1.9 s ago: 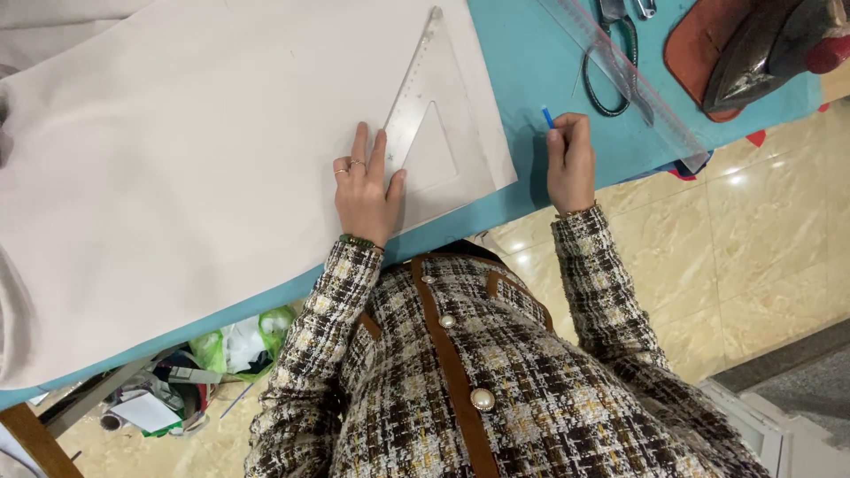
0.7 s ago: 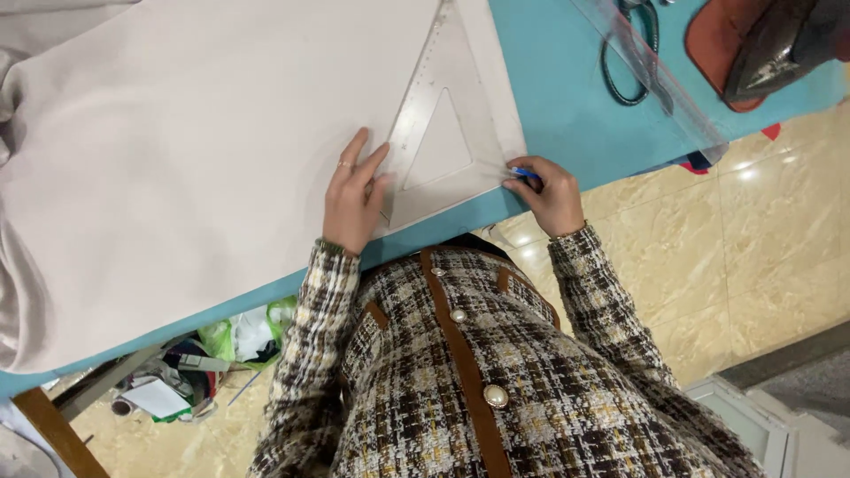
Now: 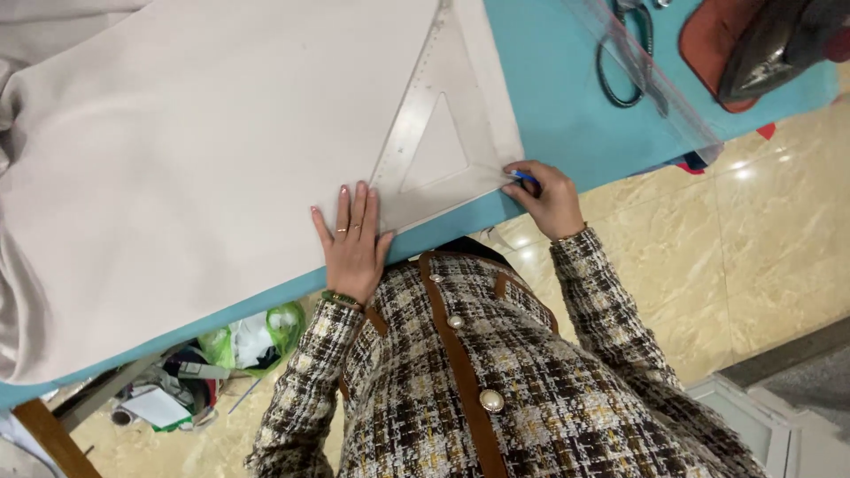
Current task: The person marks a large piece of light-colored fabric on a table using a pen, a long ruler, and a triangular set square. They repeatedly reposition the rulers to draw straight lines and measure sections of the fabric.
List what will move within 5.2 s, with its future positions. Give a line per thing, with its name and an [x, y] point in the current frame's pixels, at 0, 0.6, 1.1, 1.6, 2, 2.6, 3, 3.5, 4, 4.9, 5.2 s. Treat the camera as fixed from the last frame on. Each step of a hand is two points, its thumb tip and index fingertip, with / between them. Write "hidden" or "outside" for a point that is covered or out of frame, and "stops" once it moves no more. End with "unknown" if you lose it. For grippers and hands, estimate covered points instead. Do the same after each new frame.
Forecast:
clear triangular set square: [442, 129] [438, 136] [435, 140] [427, 136] [425, 136] [425, 135] [425, 135] [443, 128] stops
blue pen: [523, 177] [517, 178] [514, 175] [510, 176] [513, 175] [513, 174] [512, 172] [529, 166] [549, 161] [526, 169] [528, 170]
left hand: [395, 231]/[374, 190] [396, 235]/[371, 192] [396, 236]/[370, 192] [388, 230]/[360, 187] [384, 228]/[356, 184] [382, 227]/[355, 183] [383, 226]/[355, 183] [401, 225]/[373, 184] [405, 222]/[377, 183] [371, 222]/[366, 189] [370, 223]/[369, 189]
right hand: [501, 188]/[505, 168] [502, 187]/[505, 170] [500, 185]/[504, 170] [497, 185]/[501, 168] [499, 184]/[503, 168] [499, 185]/[504, 168] [497, 184]/[502, 167] [511, 177]/[515, 156] [531, 164]/[537, 150] [505, 179]/[511, 167] [504, 180]/[511, 167]

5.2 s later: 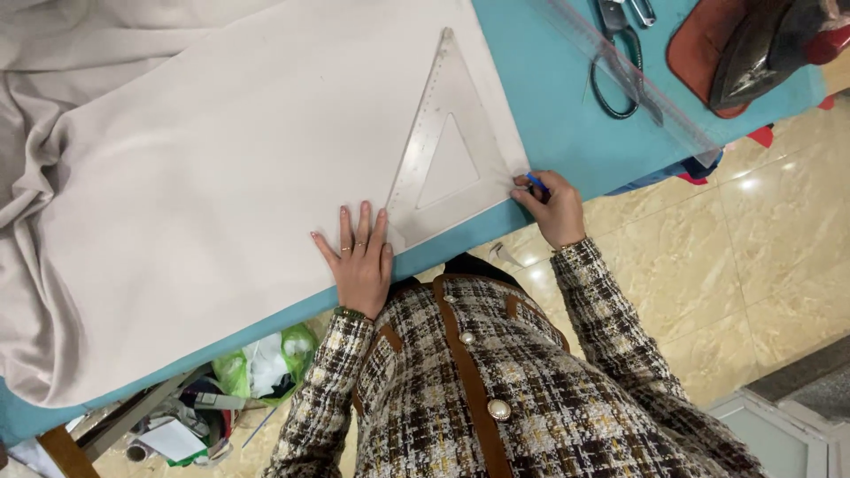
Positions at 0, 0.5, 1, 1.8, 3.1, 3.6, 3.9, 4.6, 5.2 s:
blue pen: [535, 183] [543, 150] [497, 187] [522, 200] [550, 171] [553, 117] [534, 108] [484, 57] [563, 212]
large light-colored fabric: [232, 186] [232, 186] [255, 167] [249, 184] stops
left hand: [387, 240]/[385, 208] [461, 182]/[453, 144] [477, 164]/[466, 119] [412, 196]/[399, 156] [417, 210]/[399, 168] [397, 184]/[388, 145] [412, 171]/[406, 131] [475, 141]/[454, 84] [486, 149]/[453, 82]
right hand: [513, 194]/[518, 182] [529, 160]/[536, 153] [495, 187]/[498, 180] [508, 200]/[509, 177] [540, 167]/[529, 155] [553, 115]/[537, 113] [540, 106]/[522, 99] [483, 59]/[470, 46] [555, 205]/[539, 204]

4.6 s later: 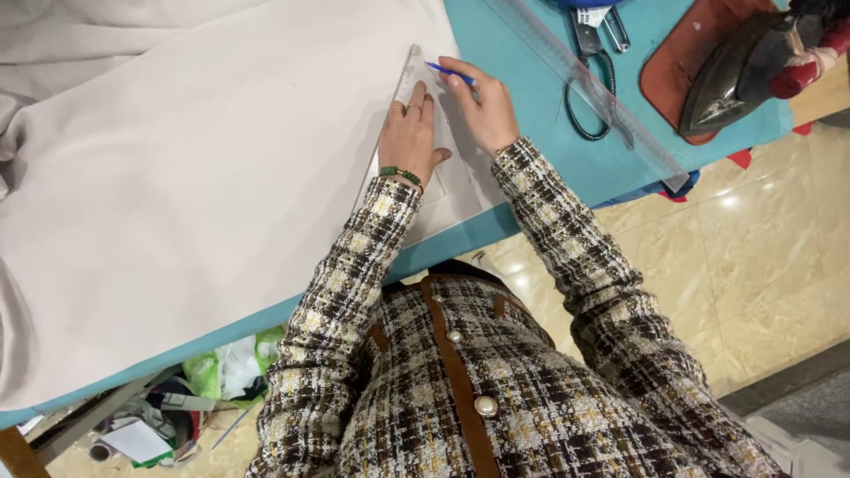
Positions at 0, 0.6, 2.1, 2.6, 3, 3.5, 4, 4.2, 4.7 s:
clear triangular set square: [410, 159] [418, 159] [406, 162] [423, 158] [420, 157] [422, 162] [520, 92] [582, 18] [599, 94]
blue pen: [452, 73] [525, 231] [475, 202] [521, 189] [507, 204] [595, 90] [695, 158] [724, 185] [592, 229]
long clear ruler with red markings: [584, 82] [584, 82] [584, 82] [584, 82] [584, 82] [575, 67] [674, 66] outside [616, 73]
large light-colored fabric: [206, 186] [206, 186] [236, 180] [246, 174] stops
left hand: [448, 154]/[427, 96] [458, 162]/[426, 94] [441, 137]/[426, 138] [428, 174]/[414, 138] [407, 216]/[367, 165] [394, 197]/[359, 192] [466, 126]/[459, 106] [543, 61]/[539, 34] [445, 224]/[447, 173]
right hand: [450, 76]/[439, 62] [517, 224]/[504, 221] [463, 203]/[468, 196] [506, 186]/[509, 172] [478, 213]/[479, 186] [575, 101]/[600, 80] [657, 142]/[694, 127] [692, 156]/[726, 152] [568, 206]/[595, 196]

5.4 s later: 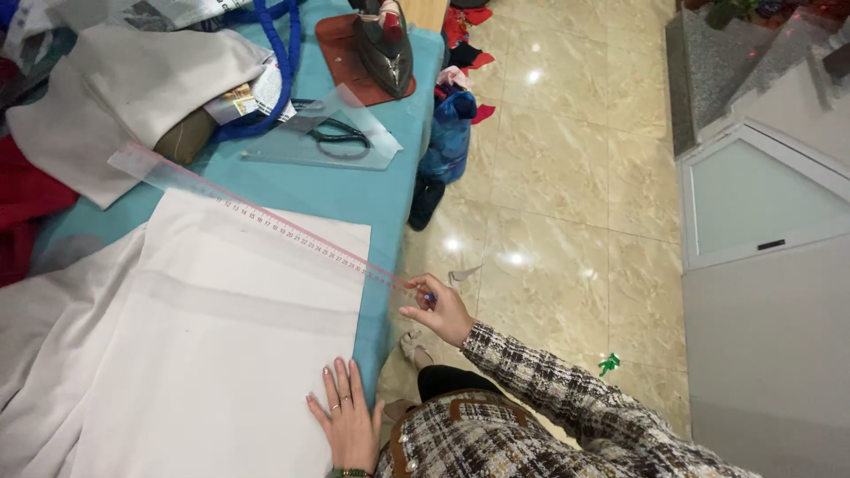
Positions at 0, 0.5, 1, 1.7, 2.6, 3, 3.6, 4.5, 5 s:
blue pen: [429, 300] [394, 383] [390, 359] [376, 292] [377, 293] [388, 249] [371, 245] [401, 280] [371, 321]
long clear ruler with red markings: [266, 223] [133, 428] [290, 463] [313, 434] [318, 423] [314, 426] [314, 432] [331, 380] [307, 451]
left hand: [383, 400]/[352, 362] [231, 420]/[249, 406] [296, 431]/[288, 457] [318, 431]/[299, 454] [318, 437]/[299, 460] [346, 347]/[334, 337] [367, 292]/[353, 274] [362, 346]/[339, 335] [352, 434]/[323, 427]
right hand: [401, 309]/[407, 289] [368, 398]/[352, 383] [366, 369]/[349, 354] [362, 298]/[351, 268] [368, 300]/[351, 267] [396, 215]/[376, 240] [361, 242]/[368, 246] [388, 282]/[390, 287] [357, 329]/[361, 325]

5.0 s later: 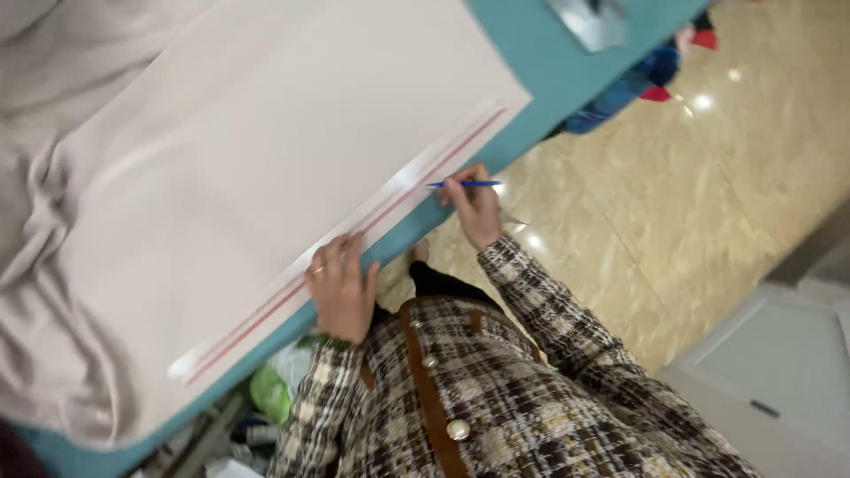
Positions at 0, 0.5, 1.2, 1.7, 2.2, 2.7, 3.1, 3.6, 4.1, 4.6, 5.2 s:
blue pen: [465, 185] [438, 191] [437, 189] [362, 248] [350, 255] [346, 252] [230, 345] [224, 359] [237, 346] [337, 297] [419, 168]
long clear ruler with red markings: [343, 242] [338, 243] [340, 244] [335, 244] [339, 245] [334, 249] [311, 268] [286, 290] [293, 281] [325, 251] [353, 211]
left hand: [378, 260]/[361, 235] [384, 262]/[362, 230] [390, 255]/[370, 223] [330, 303]/[301, 285] [330, 306]/[308, 282] [328, 309]/[306, 287] [191, 376]/[159, 385] [189, 382]/[151, 395] [189, 379]/[154, 391] [309, 290]/[282, 274] [287, 243]/[281, 238]
right hand: [448, 181]/[453, 180] [415, 186]/[422, 190] [415, 189]/[424, 191] [339, 252]/[353, 248] [328, 258]/[342, 255] [320, 261]/[331, 260] [209, 359]/[224, 349] [204, 366]/[218, 361] [219, 359]/[230, 357] [320, 292]/[311, 290] [394, 184]/[401, 173]

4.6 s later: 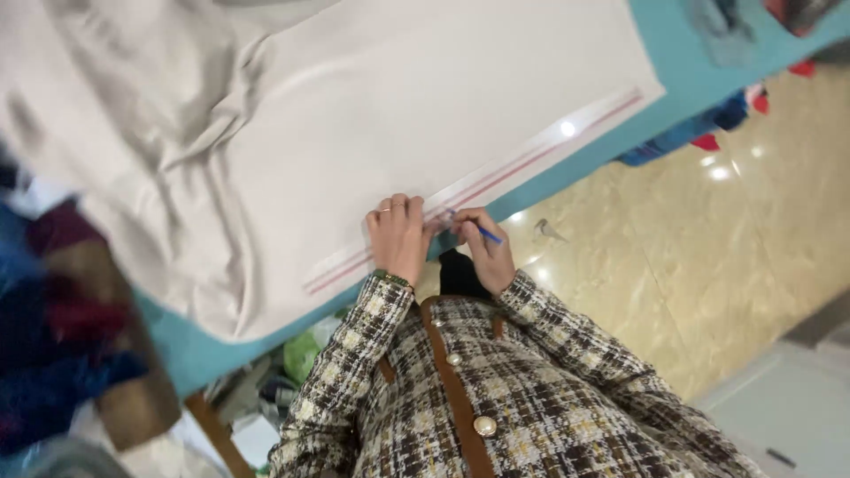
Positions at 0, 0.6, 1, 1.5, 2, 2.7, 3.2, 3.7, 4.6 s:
blue pen: [481, 230] [579, 125] [573, 37] [544, 18] [551, 14] outside outside outside [505, 32]
long clear ruler with red markings: [471, 189] [505, 156] [477, 96] [422, 69] [427, 63] [423, 65] [422, 66] [420, 67] [408, 82]
left hand: [435, 228]/[419, 206] [436, 176]/[430, 170] [416, 148]/[395, 121] [404, 105]/[386, 75] [412, 95]/[394, 65] [557, 40]/[557, 5] [563, 37]/[557, 3] [528, 58]/[515, 25] [482, 85]/[466, 59]
right hand: [467, 222]/[455, 221] [555, 135]/[560, 128] [559, 56]/[567, 46] [526, 33]/[535, 26] [530, 31]/[544, 26] outside outside/[587, 1] outside [487, 34]/[496, 34]

